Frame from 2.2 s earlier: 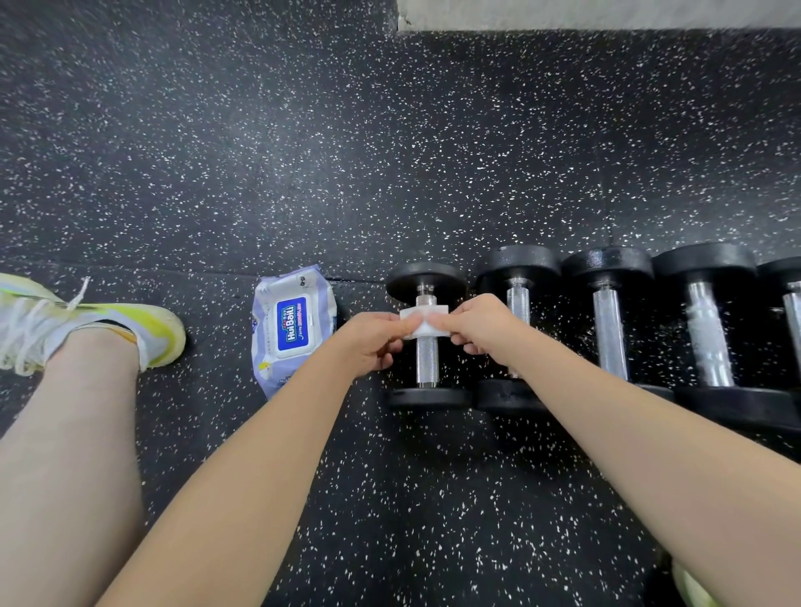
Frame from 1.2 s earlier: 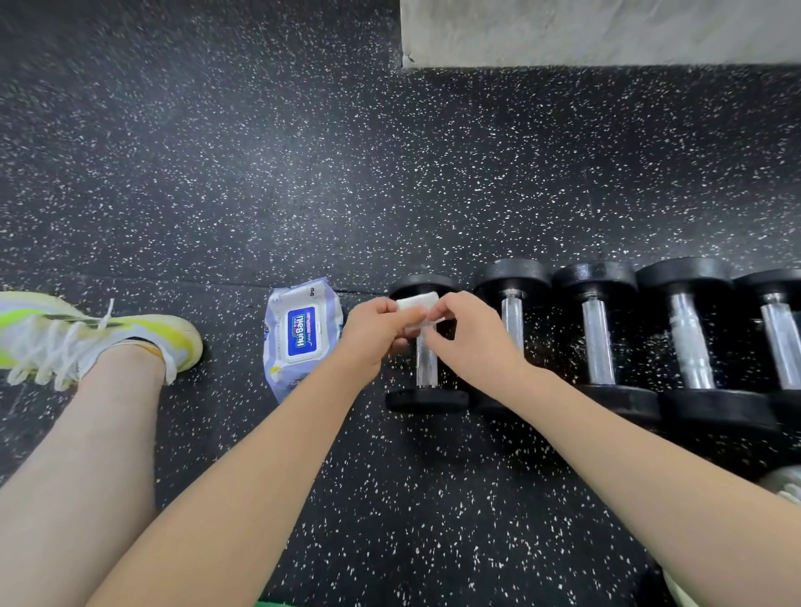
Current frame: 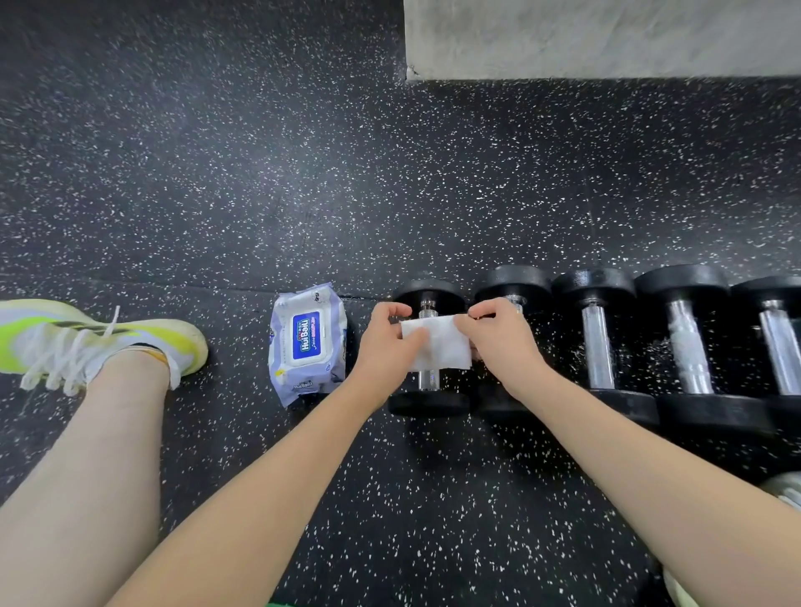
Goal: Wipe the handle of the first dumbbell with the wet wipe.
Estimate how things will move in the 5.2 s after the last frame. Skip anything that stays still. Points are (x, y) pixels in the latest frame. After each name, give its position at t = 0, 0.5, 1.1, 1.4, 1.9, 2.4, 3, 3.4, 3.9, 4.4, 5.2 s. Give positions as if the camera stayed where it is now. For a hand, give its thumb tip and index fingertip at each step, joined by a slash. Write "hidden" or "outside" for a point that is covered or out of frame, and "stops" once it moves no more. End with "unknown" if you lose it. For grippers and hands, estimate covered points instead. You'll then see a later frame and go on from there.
white wet wipe: (437, 342) (434, 329) (427, 327) (426, 327) (431, 334) (431, 354) (431, 335) (431, 329) (431, 355) (430, 374) (429, 338)
left hand: (424, 331)/(412, 313) (413, 323)/(423, 307) (406, 320)/(413, 307) (417, 315)/(417, 309) (426, 325)/(422, 317) (426, 346)/(422, 335) (426, 329)/(423, 316) (424, 324)/(418, 315) (423, 358)/(417, 344) (423, 385)/(420, 366) (415, 333)/(414, 325)
right hand: (457, 318)/(465, 316) (446, 332)/(444, 318) (443, 327)/(434, 311) (434, 318)/(433, 309) (430, 328)/(437, 322) (430, 350)/(439, 345) (438, 330)/(439, 320) (437, 325)/(438, 315) (435, 359)/(442, 345) (445, 387)/(446, 375) (447, 335)/(444, 327)

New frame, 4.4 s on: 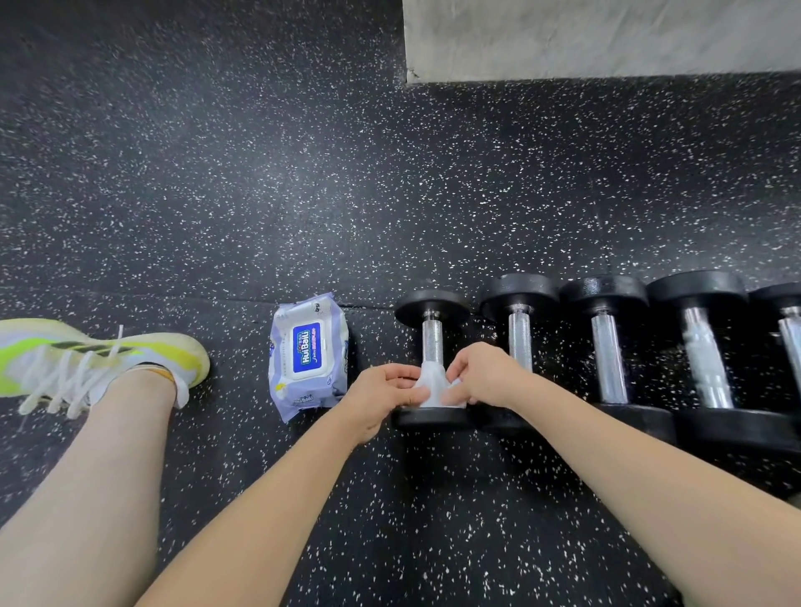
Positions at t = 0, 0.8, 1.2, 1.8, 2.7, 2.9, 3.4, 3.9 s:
white wet wipe: (434, 387) (433, 350) (434, 340) (430, 379) (433, 349) (434, 336) (434, 356) (434, 384)
left hand: (427, 399)/(424, 379) (419, 344)/(417, 336) (420, 338)/(420, 330) (414, 384)/(416, 376) (411, 347)/(419, 332) (414, 337)/(419, 322) (422, 356)/(422, 349) (418, 391)/(420, 381)
right hand: (450, 401)/(451, 388) (451, 346)/(448, 338) (443, 343)/(445, 332) (455, 388)/(455, 379) (454, 356)/(447, 347) (455, 339)/(443, 328) (445, 364)/(448, 351) (451, 393)/(449, 384)

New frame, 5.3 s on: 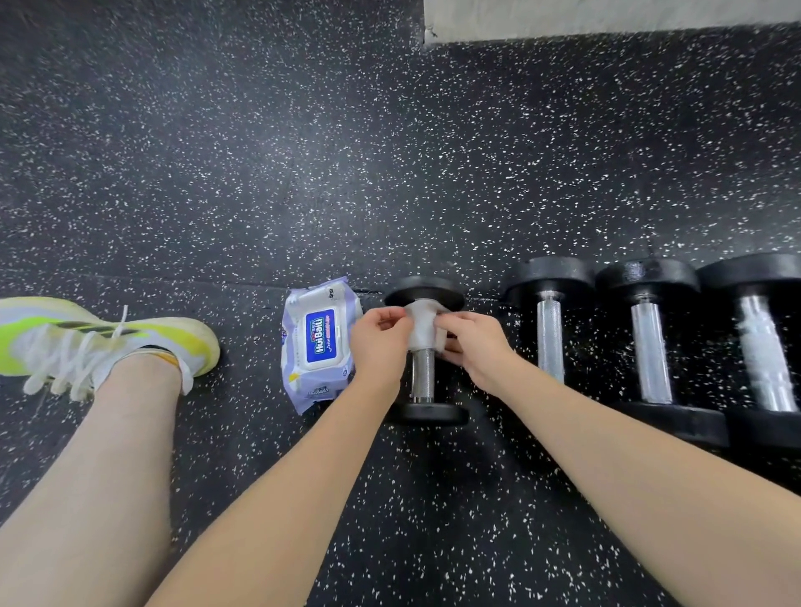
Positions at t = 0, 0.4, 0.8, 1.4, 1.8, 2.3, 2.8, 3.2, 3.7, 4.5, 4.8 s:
white wet wipe: (424, 324) (415, 322) (442, 315) (456, 327) (453, 346) (455, 376) (454, 335) (456, 326) (455, 362) (453, 367) (453, 342)
small black dumbbell with chrome handle: (423, 354) (406, 354) (441, 350) (454, 352) stops
left hand: (406, 322)/(406, 313) (404, 314)/(403, 314) (429, 313)/(431, 315) (440, 324)/(435, 323) (437, 344)/(442, 345) (437, 372)/(438, 377) (431, 327)/(434, 335) (435, 320)/(437, 328) (433, 357)/(432, 364) (433, 371)/(438, 371) (431, 346)/(438, 342)
right hand: (435, 324)/(434, 322) (410, 327)/(416, 322) (438, 322)/(446, 315) (462, 328)/(464, 324) (461, 354)/(464, 350) (463, 387)/(470, 382) (469, 339)/(467, 335) (468, 330)/(471, 328) (473, 372)/(480, 365) (476, 376)/(475, 371) (474, 348)/(472, 344)

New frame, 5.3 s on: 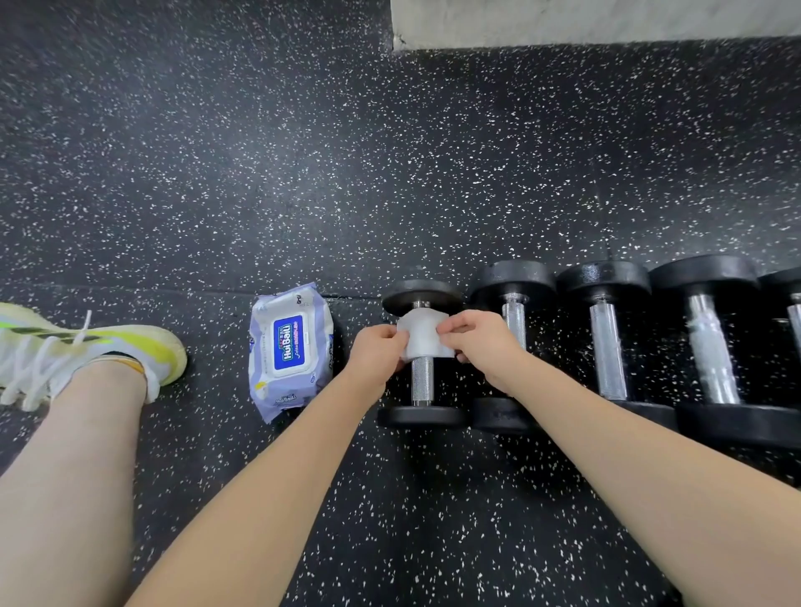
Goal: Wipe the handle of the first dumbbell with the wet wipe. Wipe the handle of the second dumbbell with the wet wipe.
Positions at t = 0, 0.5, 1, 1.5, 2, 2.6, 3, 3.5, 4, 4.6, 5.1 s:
white wet wipe: (424, 334) (423, 381) (422, 345) (424, 328) (423, 368) (420, 352) (458, 327) (590, 367) (711, 301) (797, 329) (612, 305)
left hand: (403, 335)/(410, 343) (404, 390)/(399, 394) (398, 347)/(403, 355) (405, 325)/(409, 337) (400, 365)/(399, 374) (387, 355)/(388, 361) (441, 320)/(425, 297) (579, 360)/(579, 346) (685, 308)/(687, 280) (710, 323)/outside (600, 303)/(605, 286)
right hand: (445, 340)/(438, 333) (455, 391)/(444, 387) (453, 356)/(441, 351) (444, 341)/(438, 334) (451, 379)/(455, 360) (460, 356)/(459, 340) (494, 335)/(498, 342) (636, 357)/(606, 334) (740, 315)/(716, 302) outside (632, 308)/(633, 303)

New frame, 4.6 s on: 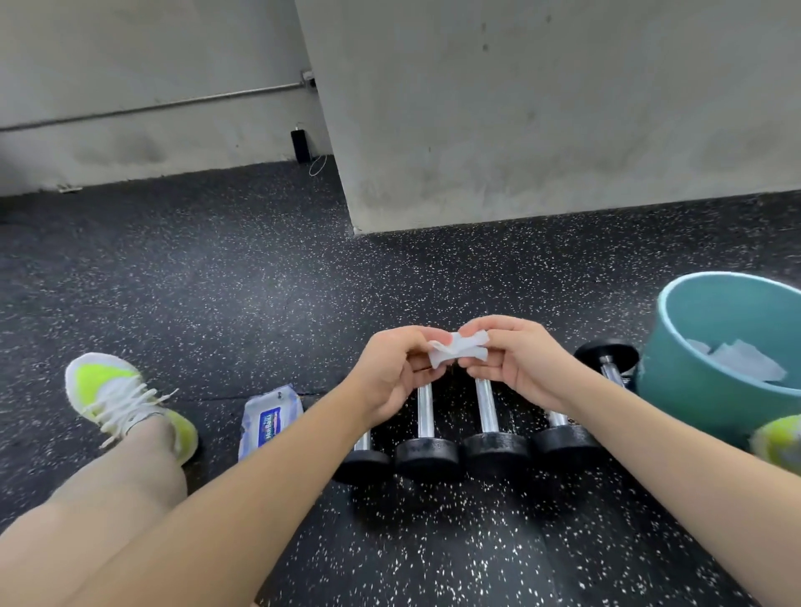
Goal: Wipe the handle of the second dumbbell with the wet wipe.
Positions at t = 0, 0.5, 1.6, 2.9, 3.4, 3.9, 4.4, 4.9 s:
white wet wipe: (458, 348) (425, 357) (422, 386) (424, 401) (424, 401) (424, 401) (425, 413) (425, 403)
left hand: (431, 350)/(450, 344) (421, 357)/(421, 348) (416, 386)/(419, 381) (420, 404)/(418, 398) (416, 402)/(418, 395) (419, 402)/(418, 396) (417, 415)/(417, 409) (417, 404)/(418, 399)
right hand: (476, 342)/(460, 337) (434, 357)/(433, 355) (429, 384)/(425, 382) (431, 402)/(428, 400) (431, 398)/(427, 397) (432, 403)/(430, 400) (432, 414)/(431, 412) (431, 402)/(431, 400)

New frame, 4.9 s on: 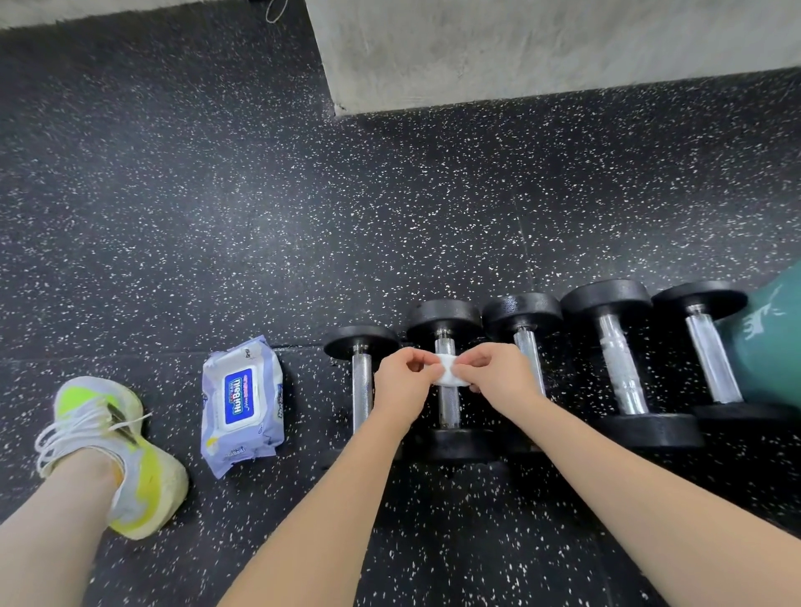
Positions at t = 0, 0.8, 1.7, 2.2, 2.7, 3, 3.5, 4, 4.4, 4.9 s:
white wet wipe: (448, 370) (450, 412) (451, 345) (451, 366) (454, 412) (453, 389) (451, 345) (445, 345) (417, 346) (412, 345)
medium black dumbbell with chrome handle: (447, 382) (447, 382) (447, 382) (447, 382) (447, 382) (447, 382) (447, 382) (447, 382) (417, 383) (407, 384)
left hand: (437, 371)/(439, 364) (450, 429)/(438, 415) (441, 341)/(437, 338) (445, 369)/(436, 367) (454, 421)/(442, 412) (448, 394)/(439, 389) (443, 343)/(436, 341) (433, 342)/(428, 341) (408, 348)/(404, 345) (402, 340)/(397, 341)
right hand: (457, 370)/(457, 368) (471, 423)/(467, 418) (462, 390)/(456, 336) (459, 374)/(457, 375) (462, 421)/(470, 421) (463, 390)/(466, 398) (469, 380)/(455, 340) (466, 372)/(447, 339) (442, 378)/(422, 344) (431, 378)/(413, 339)

